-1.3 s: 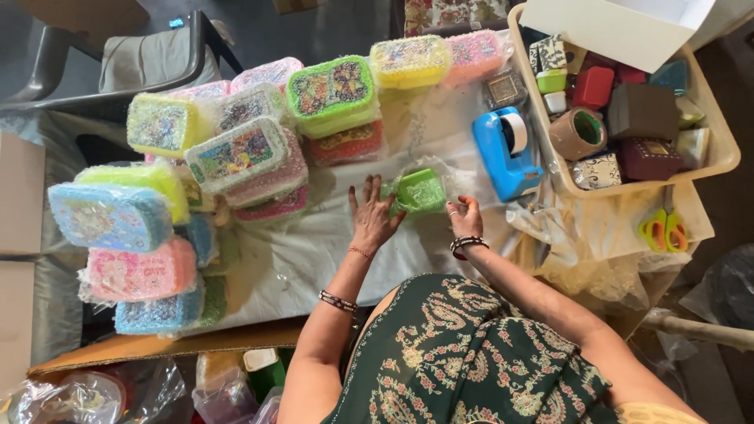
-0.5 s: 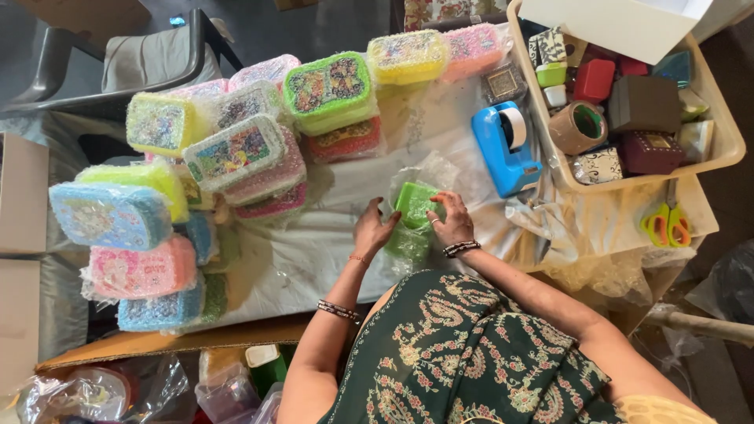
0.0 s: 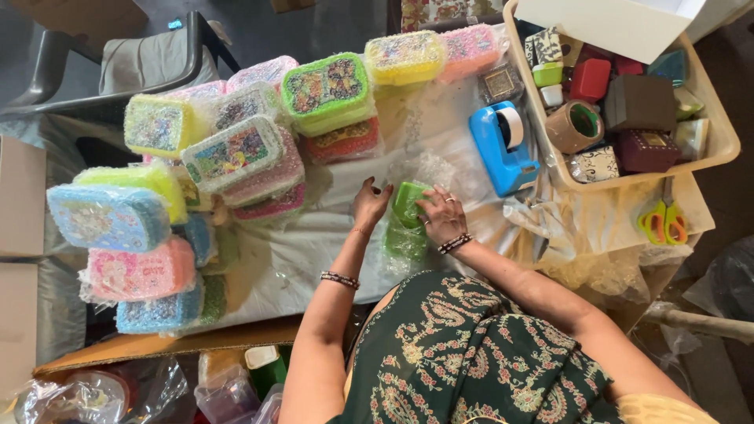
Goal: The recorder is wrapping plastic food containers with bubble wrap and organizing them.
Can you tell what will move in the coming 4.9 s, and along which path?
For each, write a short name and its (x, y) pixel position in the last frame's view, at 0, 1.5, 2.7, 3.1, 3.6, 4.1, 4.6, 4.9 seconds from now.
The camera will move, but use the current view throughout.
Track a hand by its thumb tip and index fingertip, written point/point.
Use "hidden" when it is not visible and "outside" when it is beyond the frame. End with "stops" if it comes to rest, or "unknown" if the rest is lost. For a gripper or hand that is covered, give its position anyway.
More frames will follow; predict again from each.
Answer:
left hand: (392, 187)/(371, 176) (409, 202)/(379, 178) (393, 174)/(381, 175) (402, 186)/(400, 179) (408, 190)/(404, 185) (410, 194)/(401, 188) (417, 198)/(396, 185) (419, 200)/(399, 186)
right hand: (420, 216)/(419, 201) (424, 194)/(426, 184) (427, 208)/(417, 193) (429, 207)/(419, 192) (428, 208)/(419, 191) (429, 209)/(418, 191) (429, 210)/(423, 196) (433, 213)/(431, 191)

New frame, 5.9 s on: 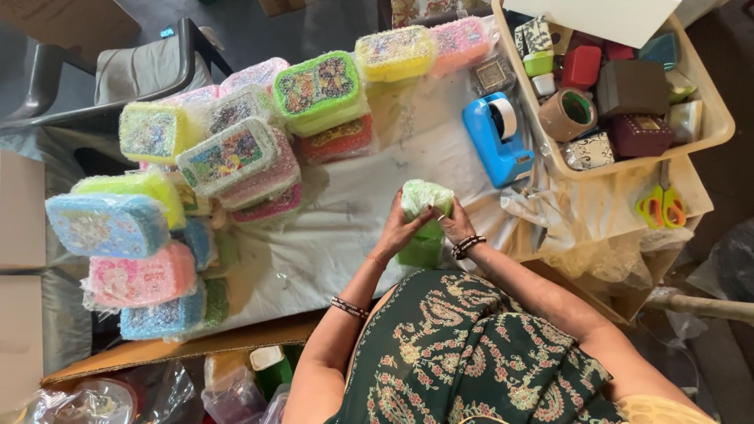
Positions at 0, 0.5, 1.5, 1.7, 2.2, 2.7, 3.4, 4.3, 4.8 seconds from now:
small green container in bubble wrap: (423, 226) (421, 228) (416, 231) (417, 230) (412, 219) (418, 206) (419, 192) stops
left hand: (429, 213)/(412, 184) (426, 218)/(409, 189) (402, 201)/(408, 199) (412, 210)/(405, 197) (414, 198)/(401, 178) (414, 189)/(412, 181) (430, 211)/(411, 179) stops
right hand: (429, 208)/(436, 195) (428, 195)/(434, 188) (421, 213)/(429, 190) (421, 213)/(429, 190) (419, 198)/(435, 180) (420, 185)/(443, 186) (426, 184)/(447, 180) (512, 142)/(516, 150) (533, 160)/(532, 167)

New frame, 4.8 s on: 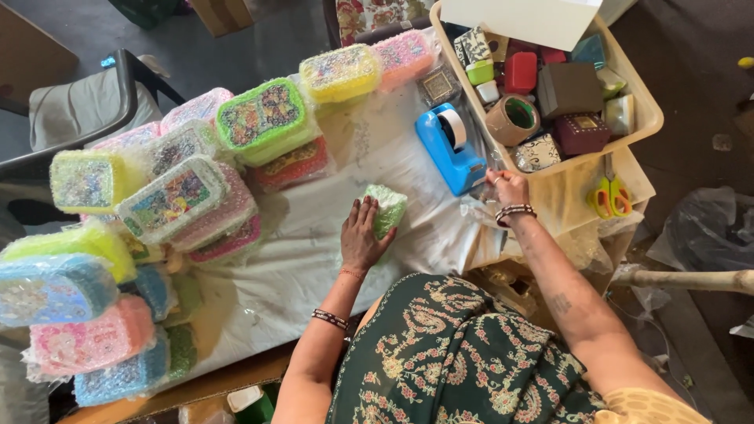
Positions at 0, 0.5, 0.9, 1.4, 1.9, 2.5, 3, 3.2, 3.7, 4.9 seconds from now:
small green container in bubble wrap: (383, 212) (384, 213) (384, 212) (383, 212) (378, 215) (377, 218) (380, 214) (381, 213) (383, 213) (370, 225)
left hand: (393, 229)/(374, 201) (395, 230)/(376, 201) (393, 229)/(374, 201) (395, 227)/(376, 204) (394, 227)/(375, 206) (394, 233)/(367, 203) (391, 231)/(366, 205) (392, 233)/(367, 204) (393, 237)/(369, 204) (352, 221)/(375, 215)
right hand: (489, 169)/(489, 176) (482, 178)/(481, 182) (484, 177)/(486, 182) (480, 194)/(478, 199) (378, 200)/(384, 209) (377, 204)/(387, 210) (385, 213)/(399, 226) (388, 218)/(402, 232) (401, 213)/(405, 231) (385, 246)/(384, 209)

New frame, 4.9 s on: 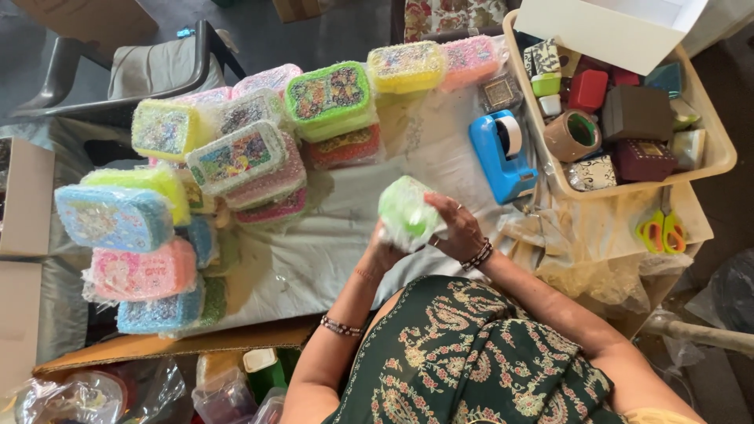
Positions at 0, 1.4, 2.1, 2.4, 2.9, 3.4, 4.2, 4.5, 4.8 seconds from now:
small green container in bubble wrap: (409, 213) (426, 231) (429, 240) (429, 241) (431, 240) (432, 235) (443, 231) (450, 229) (454, 223)
left hand: (391, 207)/(414, 206) (417, 217)/(417, 202) (420, 218)/(425, 214) (419, 227)/(426, 223) (436, 237)/(433, 231) (439, 232)/(419, 199) (456, 236)/(419, 201) (463, 238)/(422, 201) (466, 225)/(435, 202)
right hand: (421, 235)/(429, 197) (433, 213)/(432, 197) (438, 219)/(433, 210) (440, 230)/(433, 216) (446, 233)/(436, 217) (438, 247)/(436, 217) (456, 228)/(444, 199) (465, 234)/(453, 200) (467, 223)/(458, 195)

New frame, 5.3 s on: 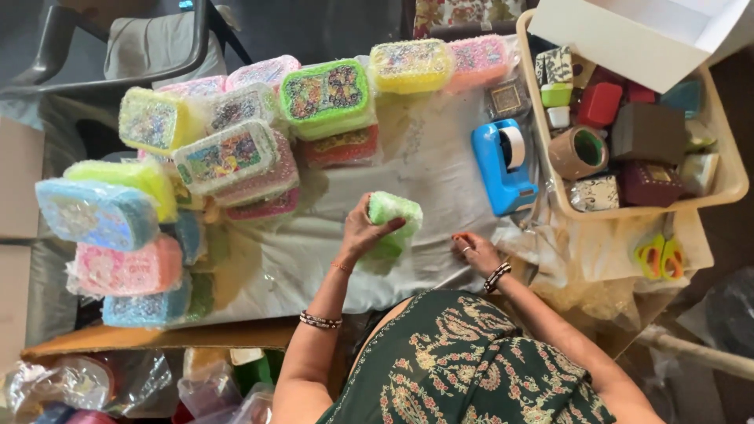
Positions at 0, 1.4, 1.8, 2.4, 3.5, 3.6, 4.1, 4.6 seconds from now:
small green container in bubble wrap: (391, 226) (375, 236) (374, 237) (375, 235) (360, 239) stops
left hand: (403, 221)/(384, 202) (385, 212)/(380, 209) (385, 210)/(380, 209) (384, 210)/(380, 208) (380, 211)/(374, 209) (380, 211)/(374, 210) stops
right hand: (459, 237)/(453, 236) (535, 182)/(532, 185) (525, 172)/(534, 180) (540, 202)/(539, 212) (390, 214)/(394, 221) (385, 216)/(391, 224) (389, 217)/(393, 225) (390, 219)/(397, 230)

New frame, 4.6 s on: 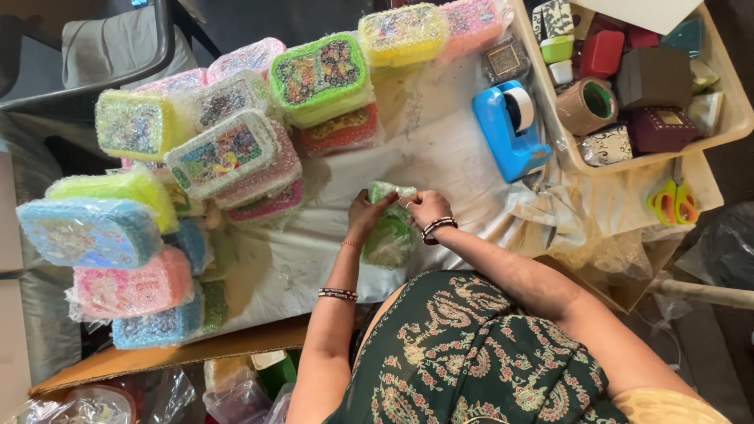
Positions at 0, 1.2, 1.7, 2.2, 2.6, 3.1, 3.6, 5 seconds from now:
small green container in bubble wrap: (390, 225) (382, 222) (399, 238) (448, 168) (445, 159) (408, 175) stops
crumpled white cloth: (541, 206) (541, 206) (541, 206) (541, 206) (541, 206) (541, 206) (538, 197) (458, 190)
left hand: (395, 195)/(380, 198) (369, 187)/(382, 190) (376, 199)/(409, 209) (368, 217)/(360, 206) (367, 219)/(361, 205) (365, 217)/(360, 203) (399, 211)/(363, 189) (437, 209)/(442, 195)
right hand: (401, 200)/(409, 210) (425, 214)/(425, 193) (430, 225)/(420, 199) (445, 190)/(438, 195) (441, 177)/(433, 191) (470, 196)/(481, 194) (528, 213)/(519, 192) (470, 210)/(479, 168)

